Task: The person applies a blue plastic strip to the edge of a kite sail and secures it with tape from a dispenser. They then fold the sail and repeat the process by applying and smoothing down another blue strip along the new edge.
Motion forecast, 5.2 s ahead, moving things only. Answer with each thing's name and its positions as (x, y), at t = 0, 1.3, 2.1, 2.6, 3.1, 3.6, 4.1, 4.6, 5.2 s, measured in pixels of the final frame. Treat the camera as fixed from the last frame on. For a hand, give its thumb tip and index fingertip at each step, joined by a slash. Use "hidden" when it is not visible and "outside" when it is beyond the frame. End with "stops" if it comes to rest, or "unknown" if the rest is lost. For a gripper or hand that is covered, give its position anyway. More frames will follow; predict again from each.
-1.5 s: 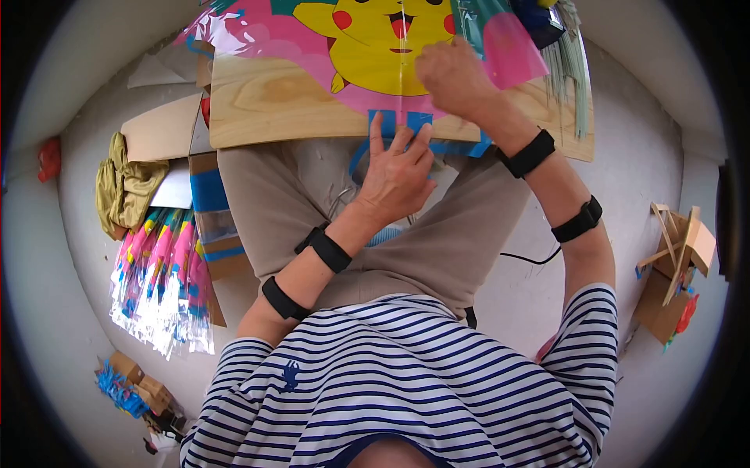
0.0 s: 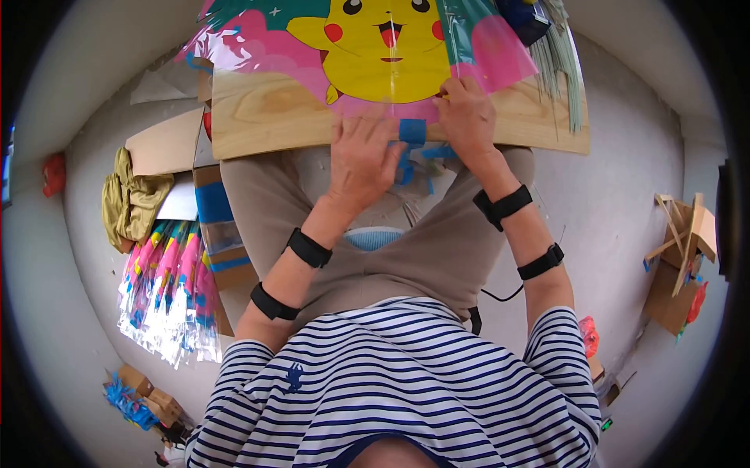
Pikachu kite sail: (389, 29) (385, 24) (381, 25) (375, 22) (345, 29) (54, 234) (101, 367) (122, 368) outside
left hand: (401, 149)/(396, 121) (390, 140)/(381, 103) (390, 183)/(387, 132) (389, 188)/(387, 136) (369, 178)/(355, 123) unknown
right hand: (435, 102)/(444, 94) (410, 108)/(427, 103) (402, 60)/(408, 57) (392, 15)/(398, 13) outside (340, 185)/(320, 198) (457, 265)/(458, 304) (440, 272)/(459, 273) outside

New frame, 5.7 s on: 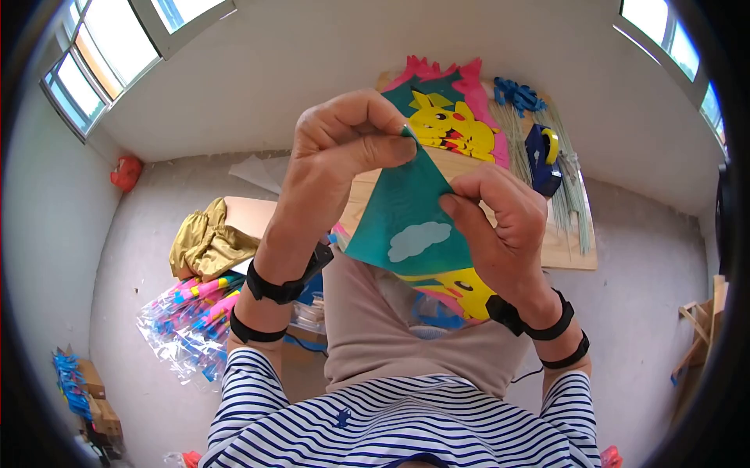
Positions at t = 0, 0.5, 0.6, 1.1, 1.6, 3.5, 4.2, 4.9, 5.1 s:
Pikachu kite sail: (420, 240) (428, 248) (430, 241) (421, 219) (426, 236) hidden (455, 188) stops
left hand: (399, 144)/(402, 134) (403, 136)/(418, 126) (387, 119)/(397, 114) (325, 80)/(333, 86) (373, 125)/(385, 122) unknown
right hand: (454, 200)/(461, 198) (433, 174)/(437, 164) (434, 175)/(438, 163) (463, 209)/(461, 201) (423, 165)/(421, 162) unknown

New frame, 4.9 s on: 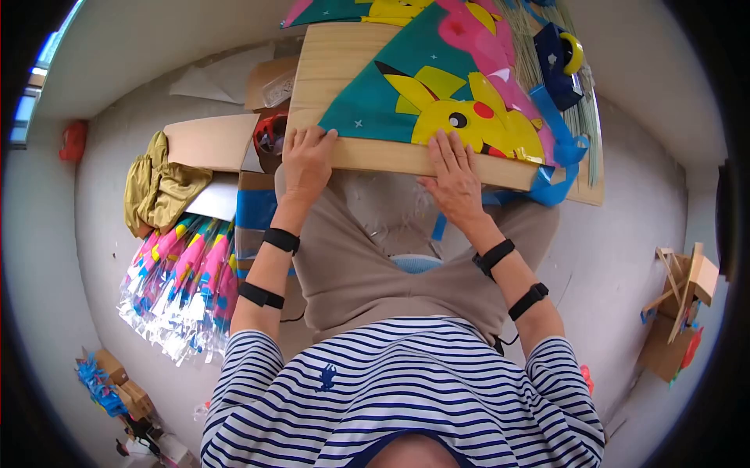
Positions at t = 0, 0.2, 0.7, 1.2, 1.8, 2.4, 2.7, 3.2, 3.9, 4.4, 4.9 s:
Pikachu kite sail: (455, 96) (452, 92) (435, 86) (439, 88) (446, 88) (449, 93) (452, 94) (462, 94) (466, 96) stops
blue plastic tail strip: (565, 158) (565, 158) (565, 158) (565, 158) (565, 158) (565, 158) (565, 158) (565, 158) (569, 158) (595, 162) (632, 190)
left hand: (325, 145)/(333, 131) (324, 146)/(333, 131) (369, 166)/(355, 128) (358, 156)/(337, 116) (361, 156)/(343, 117) (400, 169)/(391, 128) (403, 178)/(395, 129) (447, 204)/(460, 142) (462, 207)/(482, 152) unknown
right hand: (422, 179)/(434, 141) (407, 172)/(420, 132) (380, 178)/(386, 135) (381, 178)/(384, 135) (383, 185)/(388, 140) (389, 186)/(402, 136) (422, 191)/(446, 143) (463, 192)/(494, 151) (549, 179)/(578, 172) (622, 187)/(622, 183) (690, 226)/(692, 221)

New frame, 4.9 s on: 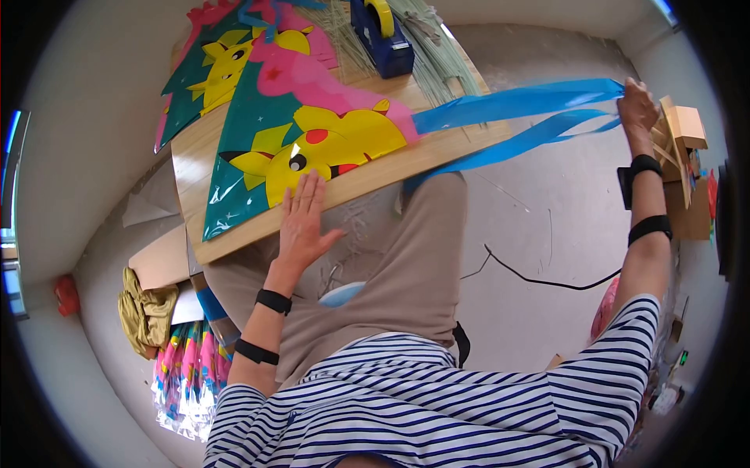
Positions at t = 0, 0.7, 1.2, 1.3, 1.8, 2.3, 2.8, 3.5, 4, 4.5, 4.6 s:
blue plastic tail strip: (539, 99) (475, 109) (465, 111) (467, 108) (459, 91) (461, 98) (463, 93) (531, 82) (526, 90) (456, 113) (456, 113)
right hand: (630, 92)/(629, 86) (491, 108)/(491, 104) (438, 126)/(446, 130) (448, 112)/(452, 116) (442, 122)/(458, 88) (464, 106)/(470, 97) (488, 82)/(471, 74) (592, 52)/(586, 45) (608, 84)/(601, 86) (511, 109)/(502, 123) (502, 104)/(490, 119)

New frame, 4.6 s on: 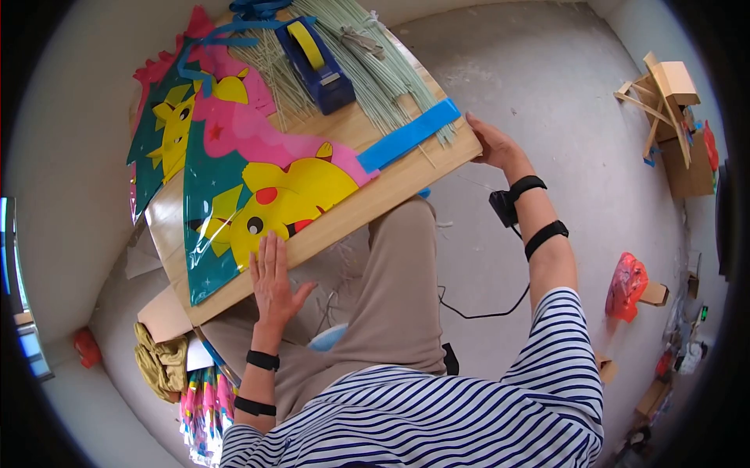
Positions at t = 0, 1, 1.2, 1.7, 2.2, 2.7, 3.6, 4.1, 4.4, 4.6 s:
blue plastic tail strip: (416, 131) (416, 124) (416, 120) (428, 119) (436, 116) (435, 121) (458, 114) (311, 74) (243, 182) (265, 183)
right hand: (467, 111)/(457, 129) (452, 84)/(448, 86) (452, 80)/(451, 82) (475, 79)/(472, 78) (484, 79)/(487, 79) (487, 79)/(489, 79) (523, 69)/(517, 63) (275, 194)/(255, 187) (251, 262)/(233, 255) (271, 262)/(257, 255)

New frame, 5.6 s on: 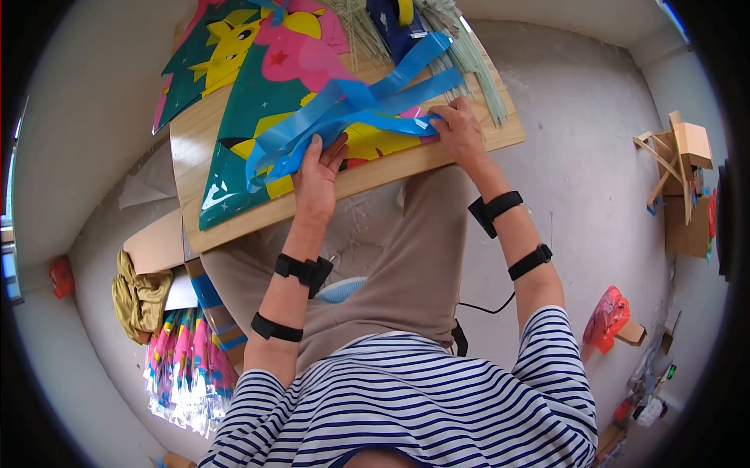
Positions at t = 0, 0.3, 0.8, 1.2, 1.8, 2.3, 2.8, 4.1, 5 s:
blue plastic tail strip: (328, 117) (318, 122) (268, 152) (244, 183) (269, 172) (261, 175) (274, 183) (294, 175) (294, 177)
left hand: (316, 137)/(318, 127) (314, 141)/(316, 127) (142, 176)/(154, 156) (129, 242)/(136, 231) (196, 199)/(192, 193) (179, 199)/(175, 197) (198, 220)/(193, 215) stops

